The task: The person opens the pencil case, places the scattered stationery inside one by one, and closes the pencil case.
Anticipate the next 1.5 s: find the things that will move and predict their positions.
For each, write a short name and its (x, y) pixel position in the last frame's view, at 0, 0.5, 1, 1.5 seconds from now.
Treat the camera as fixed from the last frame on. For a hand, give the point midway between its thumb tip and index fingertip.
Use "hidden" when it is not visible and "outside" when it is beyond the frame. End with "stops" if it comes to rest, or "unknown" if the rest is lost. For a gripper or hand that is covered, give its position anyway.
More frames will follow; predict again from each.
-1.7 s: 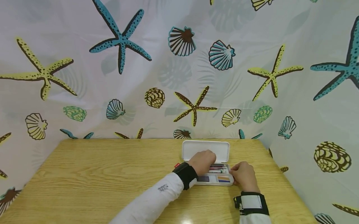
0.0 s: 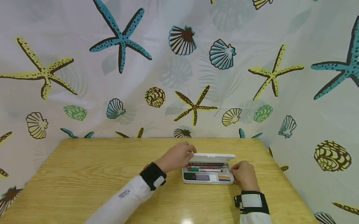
left hand: (195, 153) (197, 164) (198, 165) unknown
right hand: (229, 167) (233, 160) (212, 162) unknown

